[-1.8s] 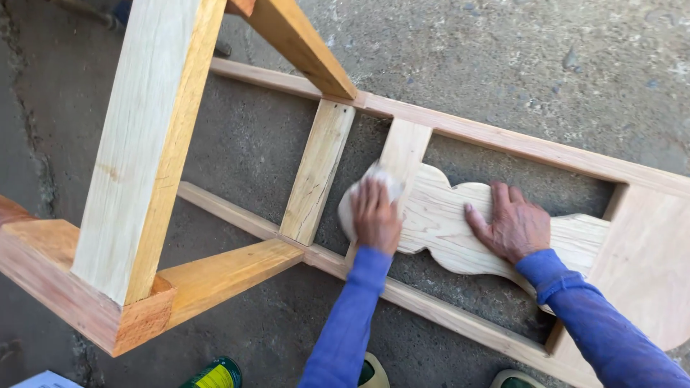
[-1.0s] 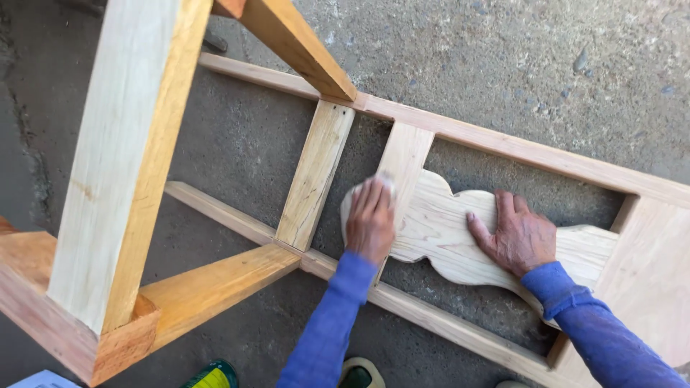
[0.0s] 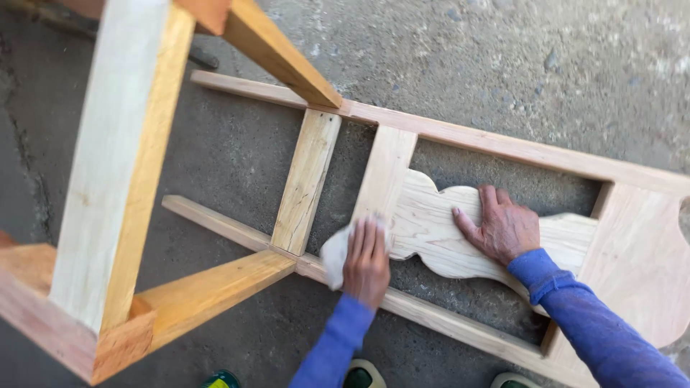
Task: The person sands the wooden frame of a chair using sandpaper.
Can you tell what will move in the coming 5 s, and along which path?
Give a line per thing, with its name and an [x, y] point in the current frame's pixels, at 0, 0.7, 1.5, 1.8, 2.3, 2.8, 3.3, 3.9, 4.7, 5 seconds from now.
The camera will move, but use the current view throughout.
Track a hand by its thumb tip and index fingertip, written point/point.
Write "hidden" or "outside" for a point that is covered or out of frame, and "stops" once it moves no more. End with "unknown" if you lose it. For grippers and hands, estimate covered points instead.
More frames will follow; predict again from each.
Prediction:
sheet of sandpaper: [349, 250] [354, 237] [366, 204] [376, 161] [376, 162] [373, 161] [366, 185] [372, 169] [358, 200] [351, 222]
left hand: [386, 243]/[380, 219] [397, 234]/[392, 208] [405, 200]/[402, 176] [413, 161]/[408, 137] [412, 163]/[410, 140] [418, 152]/[406, 132] [410, 173]/[404, 158] [414, 166]/[408, 149] [401, 190]/[394, 172] [389, 208]/[380, 188]

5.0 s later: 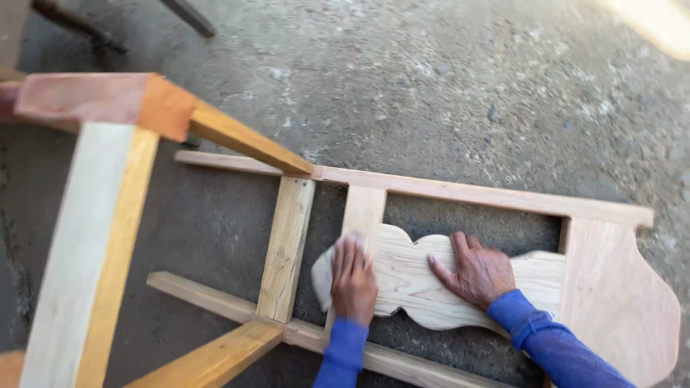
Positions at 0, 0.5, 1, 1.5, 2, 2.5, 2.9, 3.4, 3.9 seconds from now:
sheet of sandpaper: [334, 272] [331, 270] [331, 265] [330, 243] [341, 196] [344, 189] [337, 217] [327, 262] [307, 339]
left hand: [371, 256]/[360, 237] [358, 253]/[349, 237] [356, 248]/[346, 233] [355, 228]/[345, 213] [352, 204]/[346, 192] [351, 206]/[345, 191] [358, 212]/[352, 199] [358, 257]/[350, 236] [343, 335]/[328, 313]
right hand: [431, 259]/[457, 243] [427, 262]/[452, 246] [425, 260]/[453, 247] [425, 256]/[452, 241] [424, 252]/[451, 238] [424, 249]/[450, 238] [426, 248]/[454, 236] [433, 257]/[457, 229] [440, 253]/[465, 237]

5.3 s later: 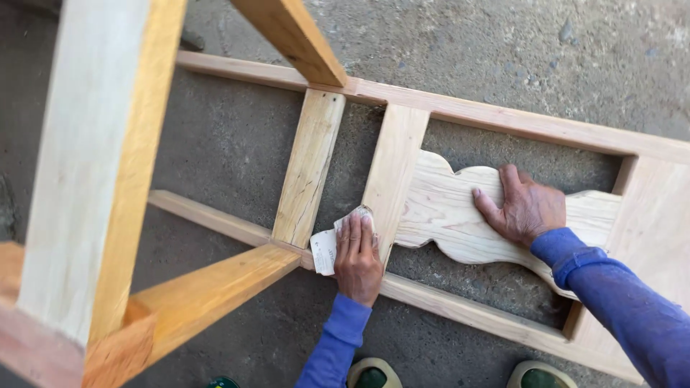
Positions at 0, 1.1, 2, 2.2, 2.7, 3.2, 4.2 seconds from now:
sheet of sandpaper: [339, 240] [359, 252] [416, 198] [422, 186] [477, 239] [466, 223] [478, 190]
left hand: [377, 229]/[367, 214] [406, 250]/[403, 230] [466, 199]/[465, 173] [474, 183]/[469, 160] [443, 201]/[468, 211] [399, 241]/[386, 207] [395, 218]/[382, 186]
right hand: [476, 192]/[504, 177] [480, 192]/[506, 178] [478, 192]/[505, 177] [480, 191]/[504, 171] [482, 232]/[464, 224] [462, 248]/[475, 204] [447, 176]/[453, 155]

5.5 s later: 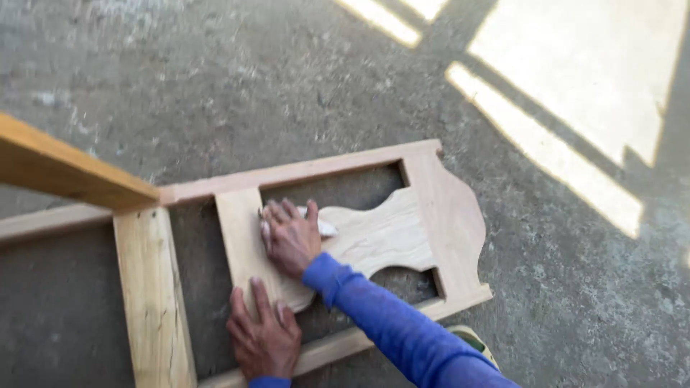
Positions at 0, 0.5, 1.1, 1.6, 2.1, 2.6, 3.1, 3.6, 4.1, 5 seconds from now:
sheet of sandpaper: [295, 224] [371, 235] [368, 220] [444, 208] [416, 185] [421, 193] [430, 214] [436, 217] [398, 194] [401, 220]
right hand: [266, 227]/[267, 211] [341, 248]/[338, 226] [340, 228]/[338, 208] [419, 213]/[416, 195] [394, 189]/[393, 173] [400, 195]/[398, 180] [406, 212]/[403, 195] [411, 214]/[408, 194] [413, 194]/[413, 198] [370, 227]/[363, 210]

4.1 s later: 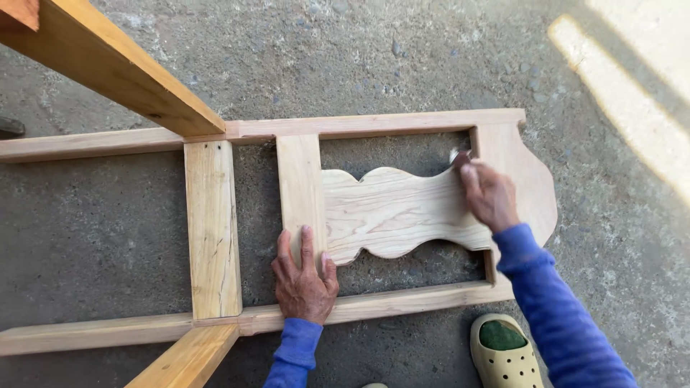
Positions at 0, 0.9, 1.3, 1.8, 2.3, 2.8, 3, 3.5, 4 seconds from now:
sheet of sandpaper: [464, 164] [461, 193] [483, 199] [366, 262] [438, 334] [575, 386] outside outside outside
unfinished wooden chair frame: [212, 230] [212, 230] [212, 230] [212, 230] [212, 230] [212, 230] [212, 230] [212, 230] [216, 250]
left hand: [327, 258]/[306, 228] [325, 260]/[305, 229] [326, 259]/[305, 230] [321, 259]/[302, 234] outside/[335, 360] outside outside outside outside
right hand: [482, 166]/[480, 171] [424, 195]/[420, 175] [442, 213]/[438, 190] [379, 268]/[370, 264] [480, 295]/[444, 285] [674, 342]/[577, 298] outside outside outside

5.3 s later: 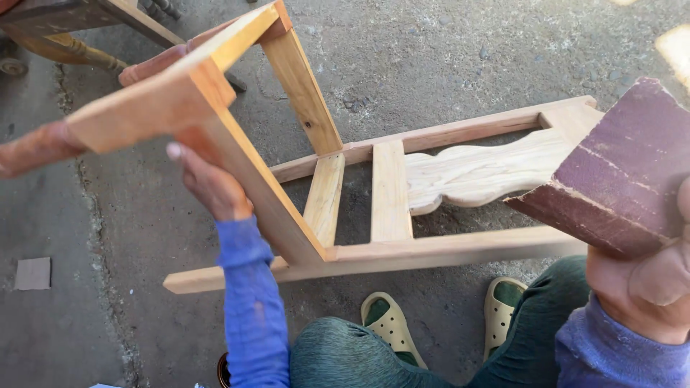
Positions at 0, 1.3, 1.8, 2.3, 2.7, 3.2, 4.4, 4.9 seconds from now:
sheet of sandpaper: [615, 172] [406, 222] [396, 205] [385, 187] [377, 183] [428, 135] [457, 90] [513, 58]
unfinished wooden chair frame: [323, 202] [315, 181] [318, 172] [326, 196] [329, 188] [324, 193] [345, 184] hidden
left hand: [172, 149]/[195, 130] [227, 154]/[249, 170] [229, 147]/[256, 164] [254, 149]/[265, 168] [258, 133]/[262, 152] [245, 137]/[244, 153] [232, 203]/[225, 208] unknown
right hand: [660, 208]/[639, 166] [412, 206]/[411, 216] unknown

